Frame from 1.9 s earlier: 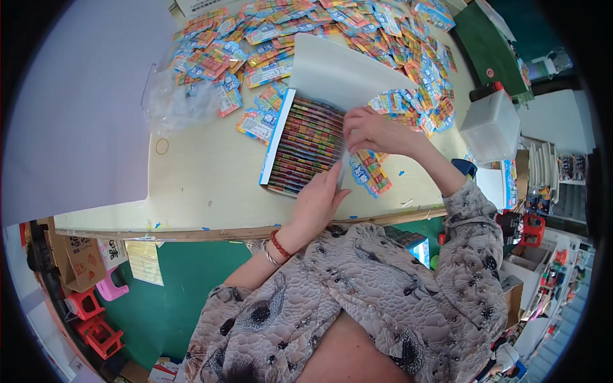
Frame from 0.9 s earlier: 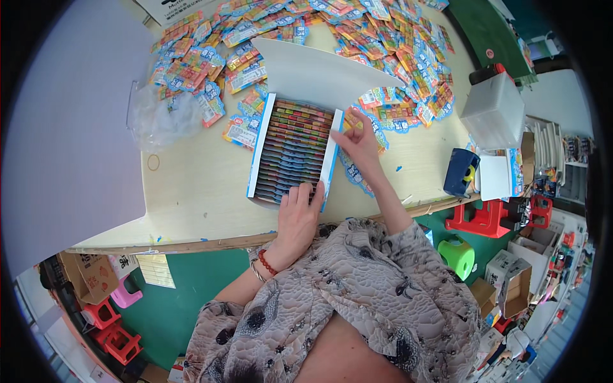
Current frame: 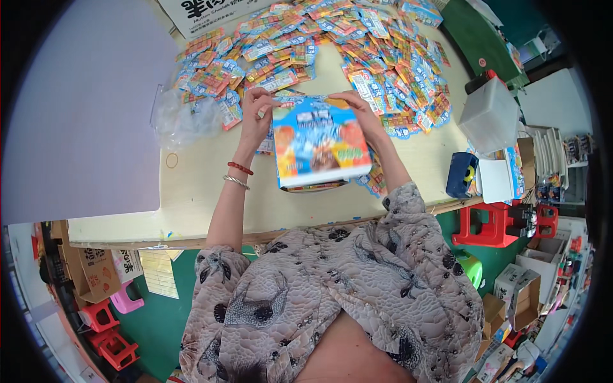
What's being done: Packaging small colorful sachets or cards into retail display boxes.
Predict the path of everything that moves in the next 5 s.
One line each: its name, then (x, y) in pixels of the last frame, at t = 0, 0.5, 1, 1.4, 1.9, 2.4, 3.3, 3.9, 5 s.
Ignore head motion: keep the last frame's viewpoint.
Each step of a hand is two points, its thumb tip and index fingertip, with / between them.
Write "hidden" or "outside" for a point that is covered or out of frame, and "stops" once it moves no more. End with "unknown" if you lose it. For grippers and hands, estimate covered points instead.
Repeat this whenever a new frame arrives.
left hand: (272, 110)/(279, 100) (286, 189)/(283, 150) (281, 187)/(284, 174) (280, 189)/(282, 179) (295, 193)/(314, 180) (298, 193)/(311, 186) (310, 191)/(322, 185) (313, 191)/(324, 184) (319, 195)/(334, 178)
right hand: (339, 108)/(330, 98) (344, 187)/(345, 144) (344, 178)/(342, 160) (342, 185)/(336, 169) (343, 189)/(338, 173) (330, 193)/(323, 188) (470, 183)/(469, 189) (460, 201)/(457, 202) (339, 188)/(335, 193)

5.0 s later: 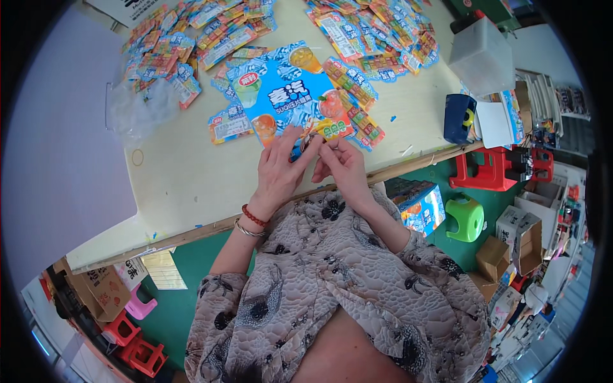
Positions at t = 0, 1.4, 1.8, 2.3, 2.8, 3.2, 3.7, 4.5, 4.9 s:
blue display box filled with sachets: (289, 97) (285, 106) (435, 180) (425, 213) (433, 218) stops
stack of closed blue display boxes: (417, 206) (417, 206) (417, 206) (417, 206) (417, 206) (417, 206) (415, 207) (412, 209) (404, 203)
left hand: (301, 158)/(315, 137) (263, 139)/(235, 118) (383, 218)/(402, 160) (381, 174)/(395, 145) (382, 172)/(397, 147) (406, 220)/(431, 212) (404, 220)/(425, 214) (374, 149)/(383, 127) (382, 153)/(389, 130)
right hand: (322, 147)/(318, 154) (315, 113)/(317, 102) (418, 205)/(424, 182) (420, 234)/(424, 227) (427, 248)/(420, 234) (379, 240)/(368, 228) (358, 220)/(351, 211) (413, 236)/(407, 227) (395, 243)/(386, 238)

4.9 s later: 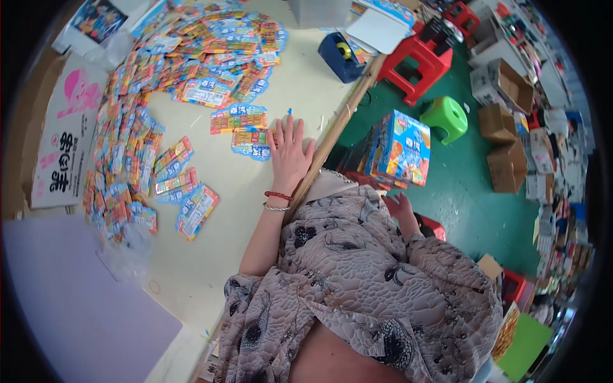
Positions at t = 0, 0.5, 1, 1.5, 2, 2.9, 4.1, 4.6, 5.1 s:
blue display box filled with sachets: (405, 148) (405, 148) (406, 147) (407, 147) (407, 142) (409, 120) (412, 86) stops
stack of closed blue display boxes: (366, 163) (366, 163) (367, 160) (369, 160) (372, 160) (378, 150) (383, 119) stops
right hand: (403, 192)/(394, 194) (438, 186)/(430, 186) (415, 161)/(426, 159) (416, 162)/(426, 158) (417, 155)/(427, 152) (414, 133)/(423, 131) (416, 98)/(423, 98) stops

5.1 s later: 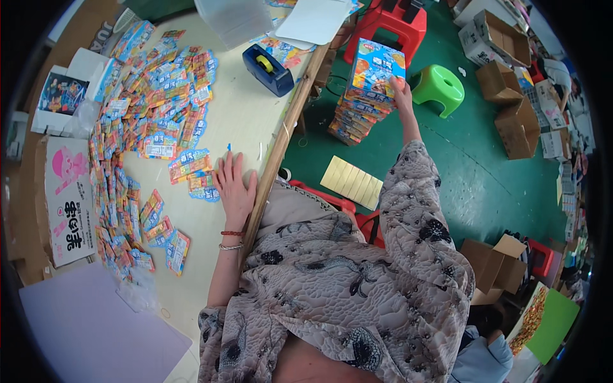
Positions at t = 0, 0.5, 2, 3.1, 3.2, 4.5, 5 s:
blue display box filled with sachets: (377, 71) (381, 74) hidden hidden hidden (202, 173) (202, 173)
empty display box with white interior: hidden hidden outside outside outside (139, 253) (161, 232)
right hand: (391, 78)/(399, 80) (394, 81)/(399, 82) (337, 4)/outside outside outside (138, 229)/(117, 210) (167, 224)/(160, 213)

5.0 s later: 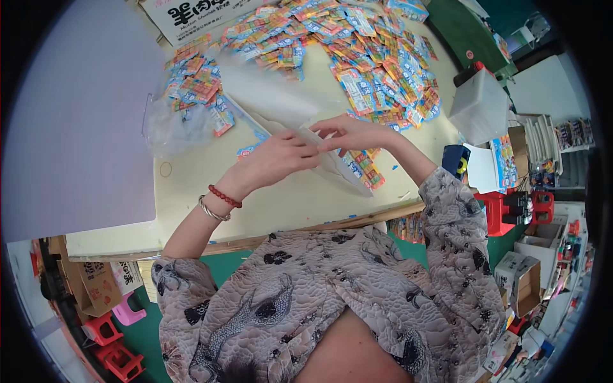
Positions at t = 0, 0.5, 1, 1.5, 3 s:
empty display box with white interior: (299, 139) (327, 141) (313, 139) (309, 139) (308, 139)
clear plastic tray: hidden hidden hidden (491, 107) (528, 41)
left hand: (300, 167)/(305, 163) (278, 184)/(285, 181) (312, 167)/(318, 140) (313, 170)/(321, 134) (319, 167)/(318, 131)
right hand: (319, 145)/(313, 126) (363, 114)/(360, 107) (352, 117)/(353, 112) (487, 115)/(491, 111) (550, 79)/(547, 69)

